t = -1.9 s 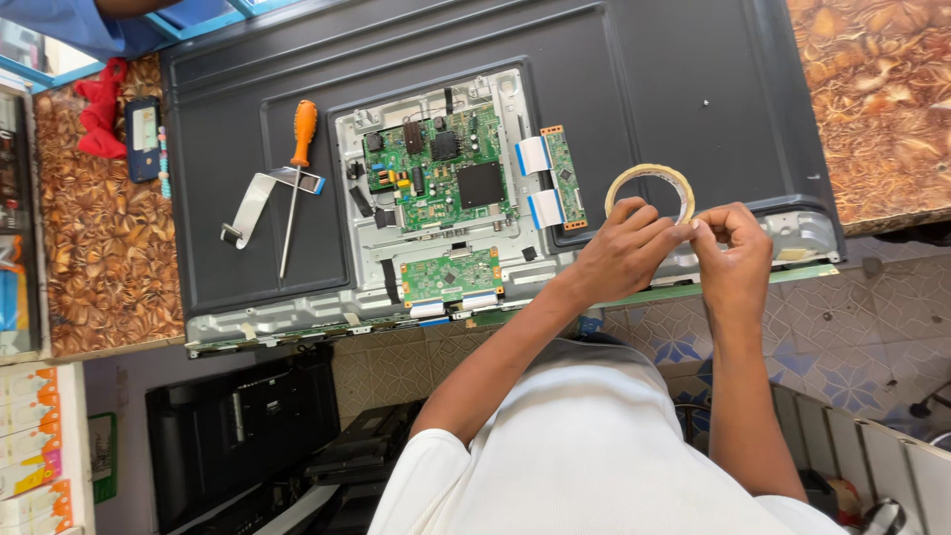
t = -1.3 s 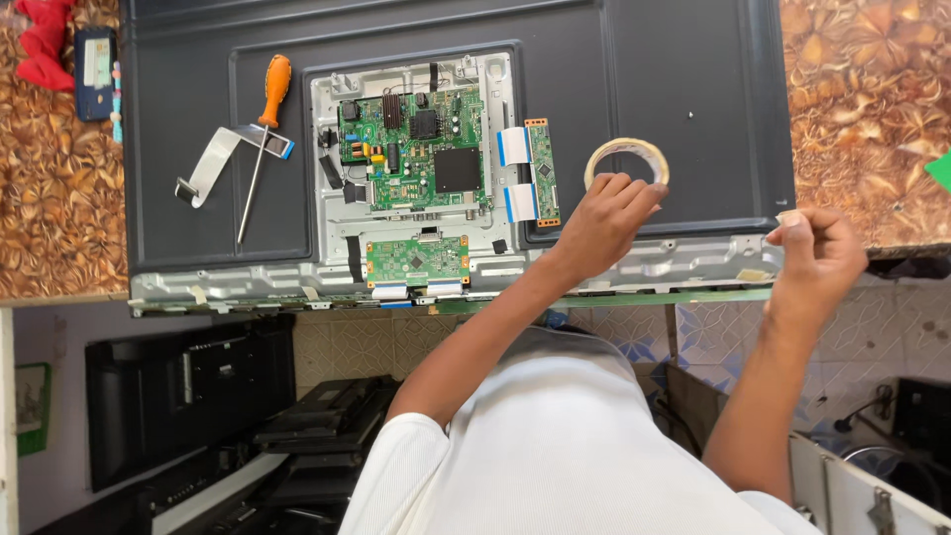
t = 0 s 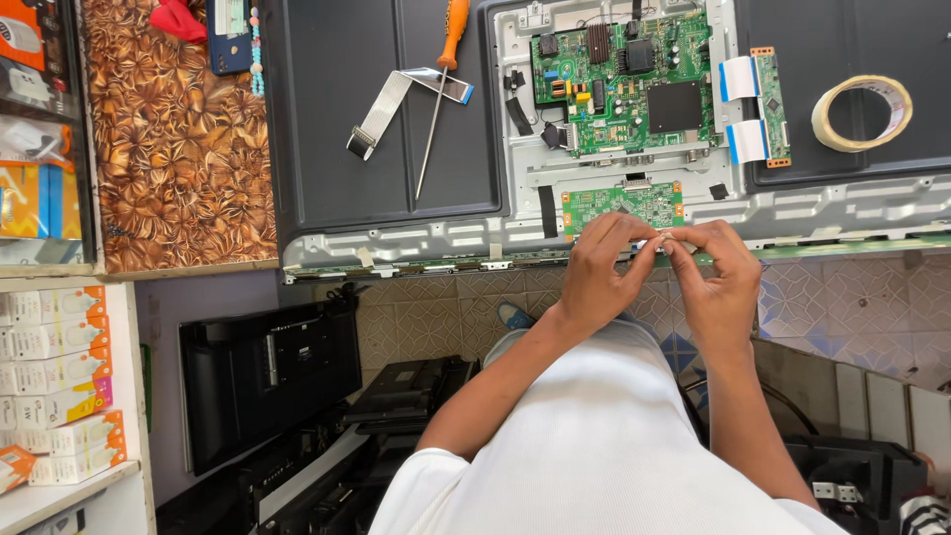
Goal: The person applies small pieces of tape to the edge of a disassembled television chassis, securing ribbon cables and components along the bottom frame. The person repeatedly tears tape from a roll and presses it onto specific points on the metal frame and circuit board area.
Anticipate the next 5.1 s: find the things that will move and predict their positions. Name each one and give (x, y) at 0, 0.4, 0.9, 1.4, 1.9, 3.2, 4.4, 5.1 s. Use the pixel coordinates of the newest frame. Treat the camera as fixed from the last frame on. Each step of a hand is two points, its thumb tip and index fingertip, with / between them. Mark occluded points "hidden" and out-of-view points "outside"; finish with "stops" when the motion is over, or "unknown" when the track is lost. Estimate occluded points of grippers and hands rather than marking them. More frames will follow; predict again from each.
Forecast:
small strip of clear tape: (663, 239) (669, 224) (676, 226) (651, 247) (707, 224) (656, 262) stops
left hand: (657, 237)/(658, 238) (664, 223)/(666, 224) (662, 225)/(662, 224) (631, 235)/(634, 228) (599, 253)/(606, 247) (654, 270)/(652, 253) (640, 261)/(646, 256) (640, 261)/(643, 253)
right hand: (662, 240)/(662, 234) (670, 228)/(674, 214) (685, 222)/(690, 215) (664, 237)/(667, 237) (721, 221)/(723, 220) (662, 261)/(676, 260) (675, 250)/(675, 254) (671, 252)/(673, 257)

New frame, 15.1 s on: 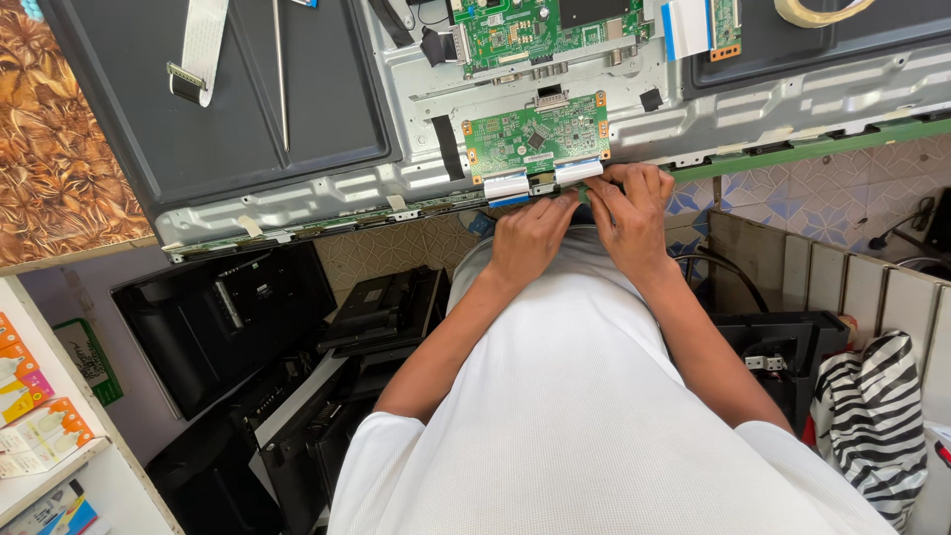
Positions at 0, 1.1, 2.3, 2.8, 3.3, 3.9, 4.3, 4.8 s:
left hand: (573, 205)/(573, 199) (577, 208)/(580, 187) (565, 206)/(571, 184) (560, 207)/(569, 185) (556, 208)/(567, 186) (544, 210)/(559, 185) (539, 210)/(554, 187) (538, 214)/(552, 191)
right hand: (590, 187)/(583, 176) (589, 186)/(584, 174) (623, 184)/(592, 177) (644, 182)/(642, 174) (571, 216)/(594, 229) (556, 218)/(577, 230) (555, 217)/(575, 229) (541, 222)/(561, 233)

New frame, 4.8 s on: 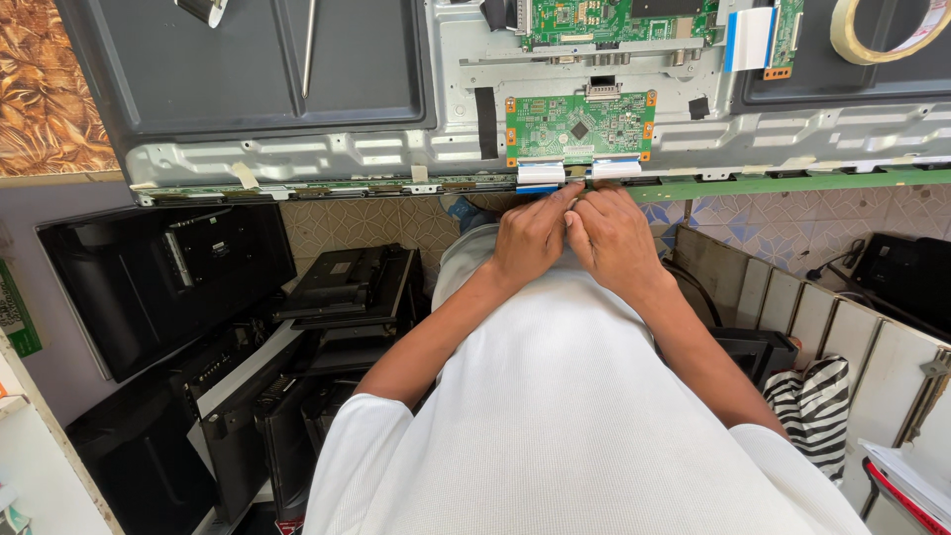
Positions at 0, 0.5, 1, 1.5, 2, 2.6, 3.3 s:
left hand: (567, 207)/(586, 185) (565, 207)/(584, 183) (568, 206)/(588, 186) (572, 205)/(592, 188) (571, 203)/(592, 184) (582, 202)/(603, 186) (585, 218)/(588, 222)
right hand: (570, 216)/(585, 230) (566, 214)/(575, 227) (585, 207)/(592, 230) (602, 206)/(608, 230) (615, 208)/(615, 226) (660, 211)/(642, 227) (628, 174)/(646, 169)

